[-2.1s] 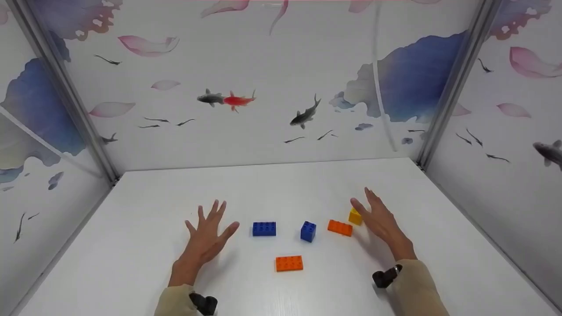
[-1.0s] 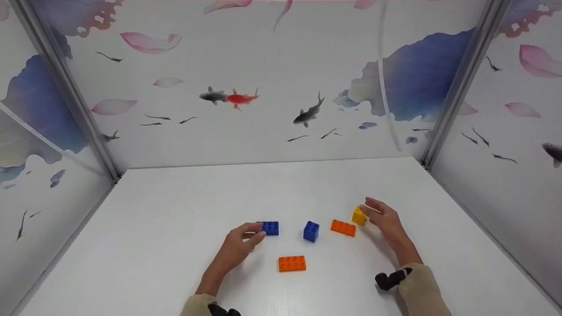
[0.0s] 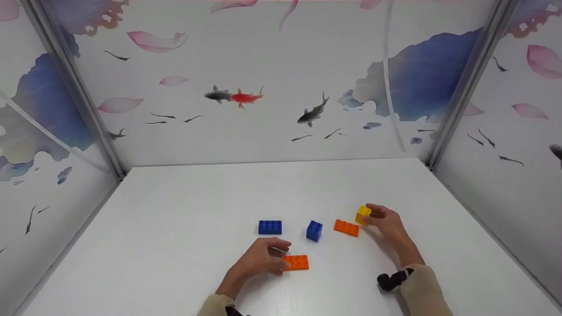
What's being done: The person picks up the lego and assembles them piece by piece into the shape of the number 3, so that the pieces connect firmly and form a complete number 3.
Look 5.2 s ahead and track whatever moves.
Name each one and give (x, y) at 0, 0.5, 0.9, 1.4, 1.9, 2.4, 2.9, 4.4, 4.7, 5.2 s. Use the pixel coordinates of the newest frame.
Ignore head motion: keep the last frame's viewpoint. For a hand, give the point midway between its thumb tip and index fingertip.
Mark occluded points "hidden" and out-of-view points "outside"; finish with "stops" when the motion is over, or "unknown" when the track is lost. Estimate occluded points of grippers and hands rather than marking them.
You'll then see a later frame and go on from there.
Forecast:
yellow square lego brick: (363, 215) (363, 214) (359, 208) (349, 198) (335, 200) (319, 215) (304, 235) (301, 253) stops
right hand: (367, 211) (367, 211) (364, 204) (355, 195) (340, 196) (324, 211) (308, 232) (306, 251) stops

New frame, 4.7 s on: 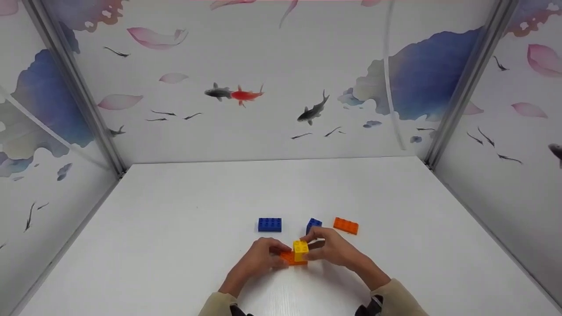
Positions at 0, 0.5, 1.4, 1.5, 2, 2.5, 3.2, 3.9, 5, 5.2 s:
left hand: (293, 257) (294, 257) (294, 257) (294, 257) (294, 257) (292, 254) (273, 222) (268, 218) stops

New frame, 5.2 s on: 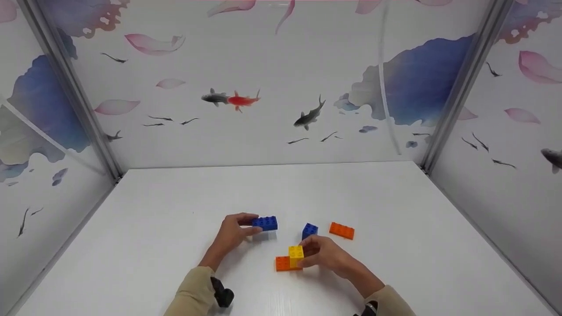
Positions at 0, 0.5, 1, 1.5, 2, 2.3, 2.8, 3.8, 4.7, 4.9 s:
long blue lego brick: (265, 224) (273, 228) (284, 238) (289, 243) (290, 247) stops
left hand: (265, 223) (273, 223) (284, 233) (289, 239) (291, 242) (293, 242) (292, 243) (293, 245) stops

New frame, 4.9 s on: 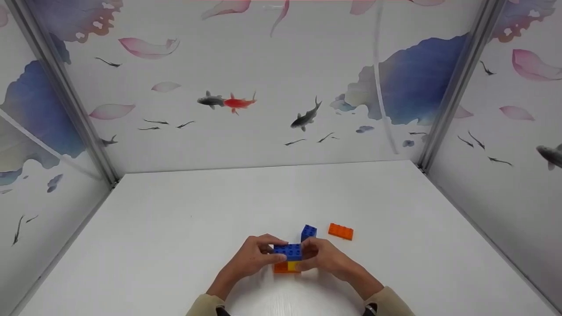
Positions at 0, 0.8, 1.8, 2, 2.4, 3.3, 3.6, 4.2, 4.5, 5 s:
blue square lego brick: (308, 233) (308, 233) (308, 233) (308, 233) (308, 235) (309, 223) (306, 220) (299, 229) (296, 234) (294, 238)
right hand: (300, 257) (301, 257) (315, 225) (313, 224) (313, 230) (313, 220) (312, 216) (303, 226) (300, 232) (299, 237)

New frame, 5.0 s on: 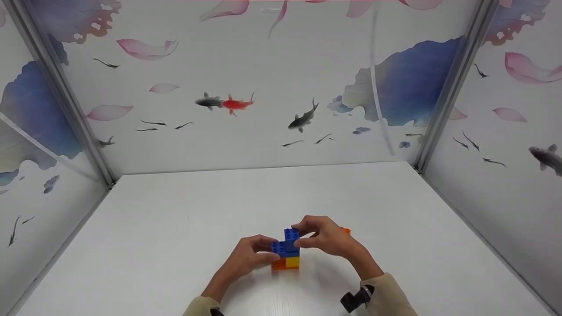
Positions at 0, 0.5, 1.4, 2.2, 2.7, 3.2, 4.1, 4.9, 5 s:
flat orange lego brick: (345, 231) (345, 231) (345, 231) (345, 231) (345, 231) (337, 231) (335, 222) (325, 207) (322, 206)
right hand: (296, 237) (297, 239) (306, 226) (341, 211) (346, 221) (346, 228) (344, 222) (334, 207) (332, 207)

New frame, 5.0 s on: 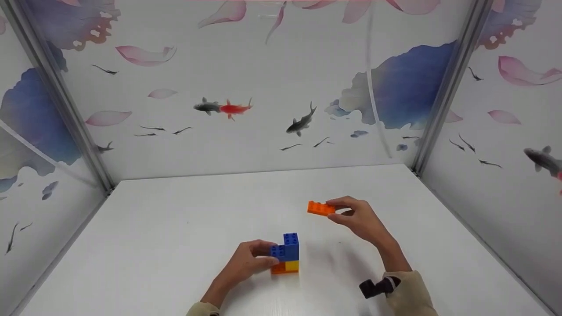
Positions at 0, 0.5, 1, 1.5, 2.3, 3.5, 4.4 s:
yellow square lego brick: (292, 265) (292, 265) (292, 265) (292, 265) (292, 265) (292, 265) (292, 251)
long blue lego brick: (284, 254) (284, 254) (284, 254) (284, 254) (284, 254) (284, 254) (281, 238)
blue square lego brick: (291, 242) (291, 242) (291, 242) (291, 242) (291, 242) (291, 242) (286, 227)
flat orange lego brick: (321, 209) (305, 215) (288, 227) (283, 237) (284, 237) (284, 236) (277, 217)
left hand: (283, 252) (283, 251) (283, 252) (283, 252) (283, 251) (284, 249) (279, 235)
right hand: (331, 210) (315, 216) (298, 228) (292, 237) (293, 239) (294, 237) (297, 231)

